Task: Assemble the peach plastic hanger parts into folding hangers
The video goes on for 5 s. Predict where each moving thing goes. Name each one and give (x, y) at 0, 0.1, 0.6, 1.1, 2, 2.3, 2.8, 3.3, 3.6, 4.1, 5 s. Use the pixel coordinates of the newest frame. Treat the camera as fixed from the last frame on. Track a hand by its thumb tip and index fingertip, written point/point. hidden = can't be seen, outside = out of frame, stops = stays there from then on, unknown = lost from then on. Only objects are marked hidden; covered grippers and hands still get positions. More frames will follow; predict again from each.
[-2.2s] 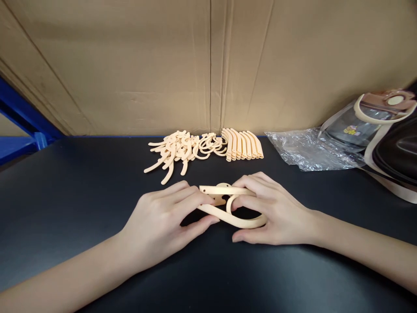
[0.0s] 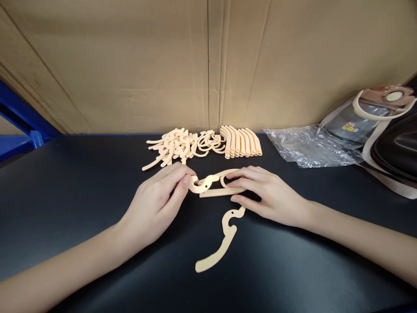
peach folding hanger body with hook: (229, 182) (229, 182) (231, 186) (232, 182) (232, 180) (232, 181) (230, 184) (231, 187) (231, 187) (231, 188) (235, 193)
peach notched hanger arm: (195, 185) (194, 182) (196, 181) (198, 193) (199, 204) (200, 204) (204, 208) (185, 204) (173, 201) (151, 197) (198, 194)
left hand: (188, 176)/(193, 187) (197, 178)/(192, 189) (198, 181)/(195, 194) (195, 193)/(185, 208) (213, 210)/(190, 214) (213, 211)/(189, 216) (211, 212)/(188, 218) (208, 214)/(187, 218) (207, 214)/(187, 220) (199, 215)/(192, 221) (204, 221)/(207, 214)
right hand: (234, 199)/(228, 192) (233, 198)/(229, 190) (232, 205)/(234, 201) (234, 199)/(234, 199) (234, 198)/(233, 199) (234, 199)/(234, 201) (233, 204)/(236, 207) (234, 203)/(239, 206) (235, 204)/(236, 208) (234, 211)/(238, 209) (234, 186)/(230, 183)

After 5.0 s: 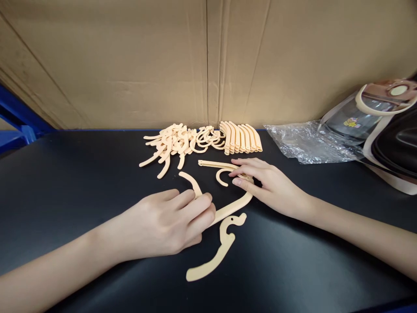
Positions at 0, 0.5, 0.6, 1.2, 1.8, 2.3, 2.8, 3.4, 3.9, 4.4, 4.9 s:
peach folding hanger body with hook: (235, 190) (231, 185) (229, 182) (229, 186) (223, 178) (222, 179) (210, 192) (196, 202) (185, 206) (182, 201) (183, 198)
peach notched hanger arm: (197, 190) (206, 185) (201, 180) (204, 191) (210, 181) (213, 182) (203, 179) (197, 185) (198, 176) (196, 175) (203, 180)
peach notched hanger arm: (224, 245) (224, 245) (224, 245) (224, 245) (224, 245) (224, 245) (224, 245) (224, 245) (228, 242) (246, 196) (245, 195)
left hand: (203, 218)/(206, 210) (185, 193)/(200, 202) (183, 179)/(192, 197) (206, 209)/(189, 201) (199, 182)/(194, 173) (199, 188)/(212, 179) (198, 187)/(205, 182) (200, 185)/(206, 181) (186, 187)/(196, 189) (179, 184)/(194, 189) (166, 189)/(200, 193)
right hand: (234, 182)/(230, 179) (235, 181)/(228, 179) (236, 180)/(228, 178) (236, 185)/(228, 180) (238, 177)/(228, 168) (236, 183)/(227, 176) (239, 192)/(226, 192) (238, 206)/(229, 204) (237, 220)/(228, 217) (246, 185)/(241, 201) (232, 201)/(237, 197)

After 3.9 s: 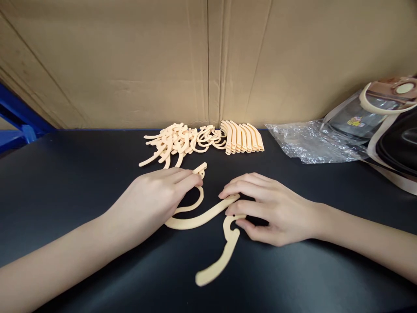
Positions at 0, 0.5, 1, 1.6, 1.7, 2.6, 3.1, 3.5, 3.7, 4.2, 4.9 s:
peach folding hanger body with hook: (186, 207) (182, 201) (183, 198) (200, 202) (200, 203) (202, 204) (207, 205) (208, 206) (208, 207) (208, 209) (202, 206)
peach notched hanger arm: (199, 176) (197, 175) (204, 180) hidden hidden (163, 186) (169, 182) (170, 183) (171, 183) (171, 183) (212, 172)
peach notched hanger arm: (230, 243) (248, 196) (247, 196) (237, 189) (237, 189) (236, 195) (233, 197) (233, 203) (234, 207) (235, 211) (240, 225)
left hand: (186, 187)/(197, 189) (179, 184)/(195, 189) (166, 189)/(201, 194) (209, 206)/(215, 193) (214, 213)/(217, 195) (215, 212)/(201, 215) (213, 212)/(207, 216) (212, 215)/(206, 217) (214, 216)/(209, 217) (214, 217)/(209, 217) (209, 203)/(206, 207)
right hand: (239, 221)/(230, 218) (248, 185)/(243, 202) (233, 202)/(239, 197) (237, 189)/(242, 194) (241, 185)/(242, 192) (235, 200)/(231, 201) (234, 194)/(248, 217) (237, 207)/(241, 220) (238, 212)/(240, 220) (236, 220)/(244, 218) (235, 229)/(239, 222)

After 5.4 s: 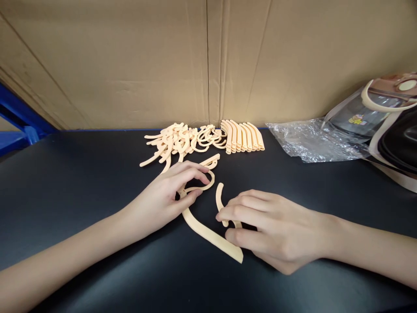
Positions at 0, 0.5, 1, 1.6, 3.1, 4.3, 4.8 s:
peach folding hanger body with hook: (197, 204) (199, 204) (202, 199) (204, 196) (215, 205) (221, 200) (208, 202)
peach notched hanger arm: (201, 177) (204, 171) (211, 176) (213, 179) (206, 188) (214, 188) (210, 189)
peach notched hanger arm: (223, 216) (217, 221) (209, 217) (216, 211) (225, 204) (211, 208) (197, 210)
left hand: (196, 188)/(209, 186) (204, 190)/(210, 170) (201, 183)/(213, 172) (194, 184)/(212, 175) (196, 186)/(213, 180) (209, 219)/(223, 177) (189, 218)/(208, 194)
right hand: (245, 237)/(235, 243) (230, 283)/(225, 238) (237, 241)/(216, 229) (230, 220)/(222, 199) (240, 187)/(232, 179) (231, 217)/(226, 198) (235, 203)/(230, 195)

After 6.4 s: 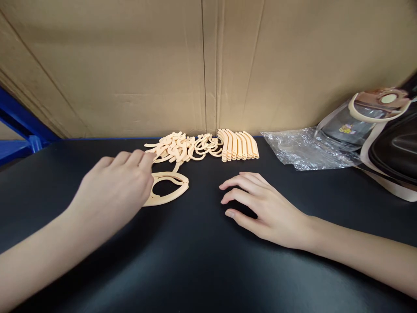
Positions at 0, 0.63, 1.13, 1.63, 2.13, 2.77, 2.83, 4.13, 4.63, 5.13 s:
peach notched hanger arm: (156, 160) (148, 160) (150, 157) (170, 172) (205, 200) (215, 206) (215, 206) (214, 222) (214, 189) (216, 191)
peach notched hanger arm: hidden hidden hidden (183, 170) (183, 170) (191, 178) (191, 178) (208, 182) (215, 197) (217, 200)
left hand: (140, 173)/(144, 167) (149, 162)/(143, 160) (153, 160)/(145, 164) unknown
right hand: (229, 211)/(225, 207) (229, 211)/(225, 208) (230, 212)/(226, 209) (229, 211)/(225, 209) (228, 210)/(220, 188) (228, 205)/(221, 196) (228, 205)/(221, 196) (227, 209)/(224, 202) (233, 196)/(225, 195) (230, 195)/(224, 198)

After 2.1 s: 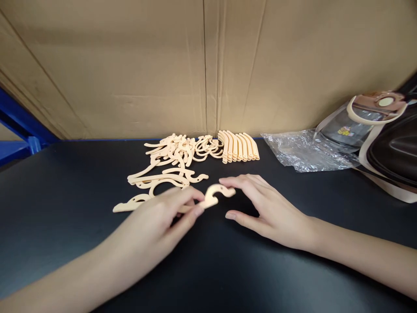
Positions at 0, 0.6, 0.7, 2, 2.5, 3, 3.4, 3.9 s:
peach notched hanger arm: (207, 202) (216, 208) (216, 208) (216, 224) (216, 191) (218, 192) (217, 191) (217, 188)
peach notched hanger arm: (185, 172) (192, 180) (192, 180) (210, 184) (216, 199) (219, 201) (218, 198) (218, 193)
left hand: (201, 205)/(204, 207) (197, 197)/(199, 194) (198, 198)/(199, 191) (205, 211)/(209, 187) (206, 215)/(208, 191) (208, 219)/(212, 197) (206, 215)/(211, 200) (203, 211)/(211, 193)
right hand: (230, 212)/(221, 190) (229, 207)/(223, 198) (229, 207)/(223, 198) (228, 211)/(225, 204) (234, 198)/(227, 197) (231, 196)/(225, 200) (228, 211)/(225, 206) (231, 201)/(227, 201)

